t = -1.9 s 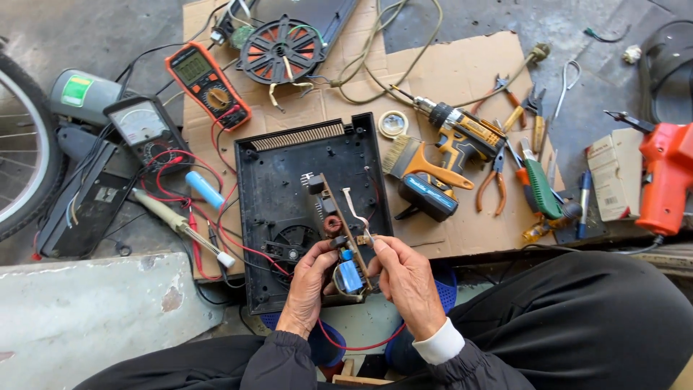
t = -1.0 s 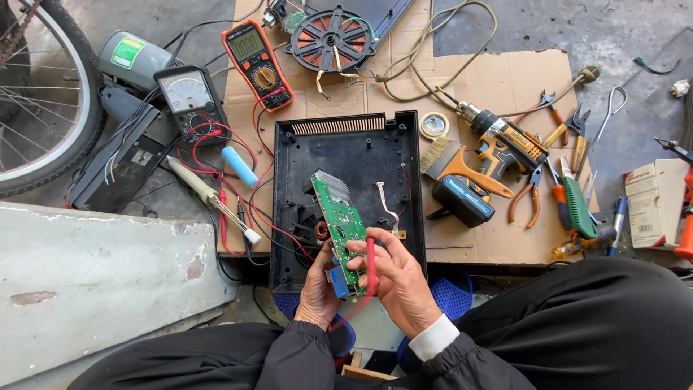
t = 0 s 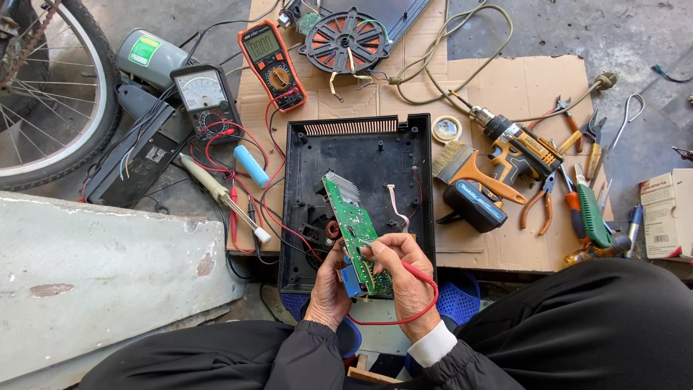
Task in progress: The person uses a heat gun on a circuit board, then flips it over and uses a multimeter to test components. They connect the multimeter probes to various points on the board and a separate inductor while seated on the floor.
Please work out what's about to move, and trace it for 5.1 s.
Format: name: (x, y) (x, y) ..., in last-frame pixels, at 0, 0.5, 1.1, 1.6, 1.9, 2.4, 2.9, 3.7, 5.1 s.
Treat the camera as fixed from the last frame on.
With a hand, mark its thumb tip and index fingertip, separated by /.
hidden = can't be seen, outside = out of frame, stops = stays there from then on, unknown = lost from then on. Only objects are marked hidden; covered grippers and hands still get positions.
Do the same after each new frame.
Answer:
green and brown circuit board with heat sink: (354, 234) (353, 234) (353, 233) (353, 233) (356, 234) (358, 233) (376, 227) (392, 217) (393, 216)
red multimeter probe: (409, 269) (406, 267) (405, 266) (404, 267) (411, 268) (413, 268) (441, 265) (466, 245) (468, 243)
left hand: (346, 246)/(355, 234) (348, 248)/(359, 234) (349, 249)/(359, 235) (354, 253)/(364, 242) (355, 252)/(365, 237) (355, 248)/(364, 232) (378, 246)/(381, 243) (394, 237)/(396, 227) (397, 237)/(401, 223)
right hand: (375, 245)/(376, 246) (371, 246)/(372, 245) (371, 246)/(373, 244) (375, 248)/(376, 246) (379, 248)/(380, 245) (381, 248)/(381, 245) (410, 240)/(408, 241) (428, 225)/(428, 226) (426, 223)/(423, 221)

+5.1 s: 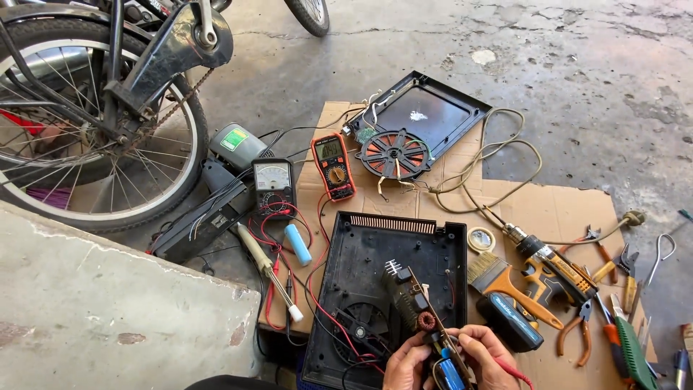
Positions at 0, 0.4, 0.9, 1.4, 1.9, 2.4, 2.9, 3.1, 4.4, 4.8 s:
red multimeter probe: (505, 366) (505, 366) (503, 366) (503, 366) (503, 366) (506, 367) (507, 378) (490, 378) (507, 370) (509, 369)
right hand: (461, 336)/(457, 333) (461, 335)/(458, 332) (458, 335)/(454, 332) (458, 335)/(454, 331) (458, 336)/(453, 331) (463, 338)/(461, 339) (471, 342)/(463, 334) (456, 353)/(451, 339) (469, 342)/(471, 335) (469, 343)/(472, 336)

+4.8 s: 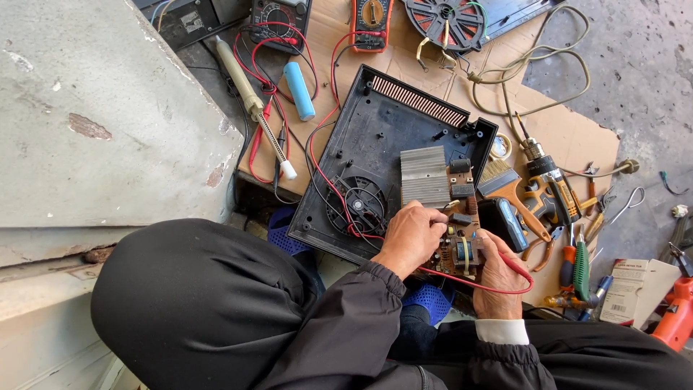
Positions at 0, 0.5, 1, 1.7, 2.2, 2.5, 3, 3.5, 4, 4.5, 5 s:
green and brown circuit board with heat sink: (447, 212) (446, 210) (449, 208) (443, 209) (433, 205) (431, 205) (432, 207) (429, 208) (426, 205) (423, 205) (430, 205)
red multimeter probe: (509, 261) (503, 261) (502, 259) (483, 265) (478, 272) (482, 265) (484, 265) (489, 271) (479, 265) stops
left hand: (440, 225)/(445, 223) (439, 226)/(440, 219) (441, 221)/(442, 215) (437, 214)/(435, 224) (428, 219)/(424, 216) (419, 219)/(415, 215) (417, 223)/(419, 217) (406, 218)/(412, 216) (401, 217)/(411, 218) (401, 217)/(410, 219) (407, 217)/(414, 217)
right hand: (478, 233)/(480, 228) (476, 232)/(479, 227) (475, 232)/(477, 226) (466, 236)/(459, 227) (463, 238)/(455, 230) (465, 233)/(455, 228) (467, 233)/(457, 221) (485, 232)/(452, 225) (457, 231)/(452, 230) stops

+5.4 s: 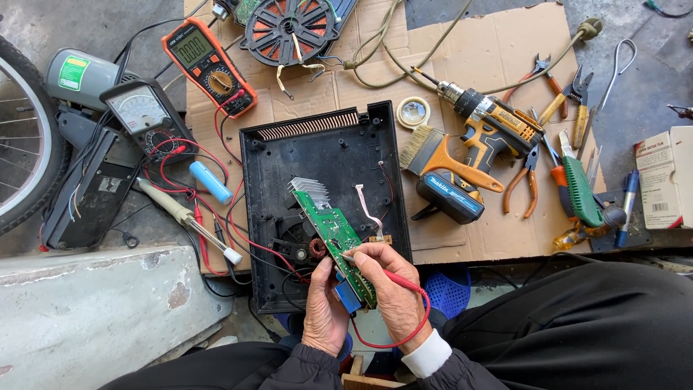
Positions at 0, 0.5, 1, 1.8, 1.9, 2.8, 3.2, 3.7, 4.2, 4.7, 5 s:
green and brown circuit board with heat sink: (335, 242) (335, 240) (352, 229) (351, 225) (351, 224) (359, 214) (357, 215) (355, 217) (358, 215) (359, 219) (361, 220)
red multimeter probe: (394, 278) (397, 277) (430, 260) (434, 251) (434, 250) (449, 243) (447, 247) (433, 244) (440, 240) stops
left hand: (327, 261)/(342, 248) (330, 261)/(344, 248) (355, 244)/(360, 239) (355, 236)/(359, 234) (355, 236)/(359, 233) (377, 224)/(372, 236) (376, 228)/(372, 231) (373, 228)/(372, 233) (373, 229)/(370, 233) (366, 229)/(371, 237) (319, 239)/(362, 249)
right hand: (359, 257)/(351, 257) (361, 254)/(350, 252) (383, 236)/(376, 235) (384, 227)/(380, 224) (385, 226)/(381, 224) (398, 220)/(393, 217) (395, 222)/(390, 219) (386, 225)/(384, 218) (393, 221)/(393, 215) stops

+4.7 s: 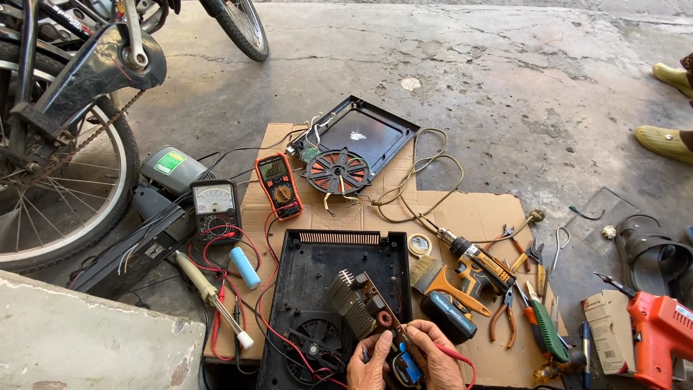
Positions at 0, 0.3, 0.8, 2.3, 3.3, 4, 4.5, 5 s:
left hand: (387, 329)/(387, 340) (344, 332)/(378, 351) (348, 349)/(362, 345) (382, 353)/(383, 340) stops

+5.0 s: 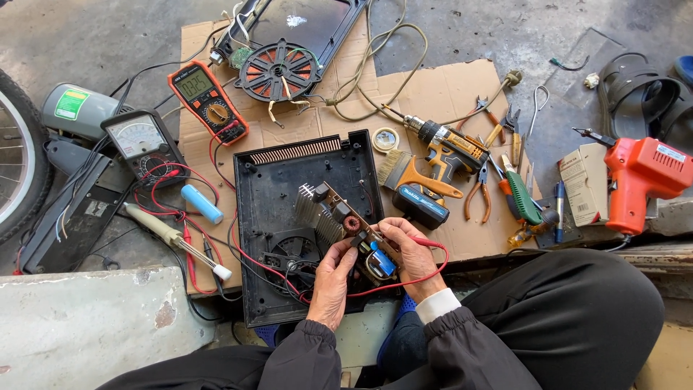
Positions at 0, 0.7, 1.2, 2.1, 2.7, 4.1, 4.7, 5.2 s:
red multimeter probe: (420, 242) (419, 240) (414, 231) (411, 230) (415, 230) stops

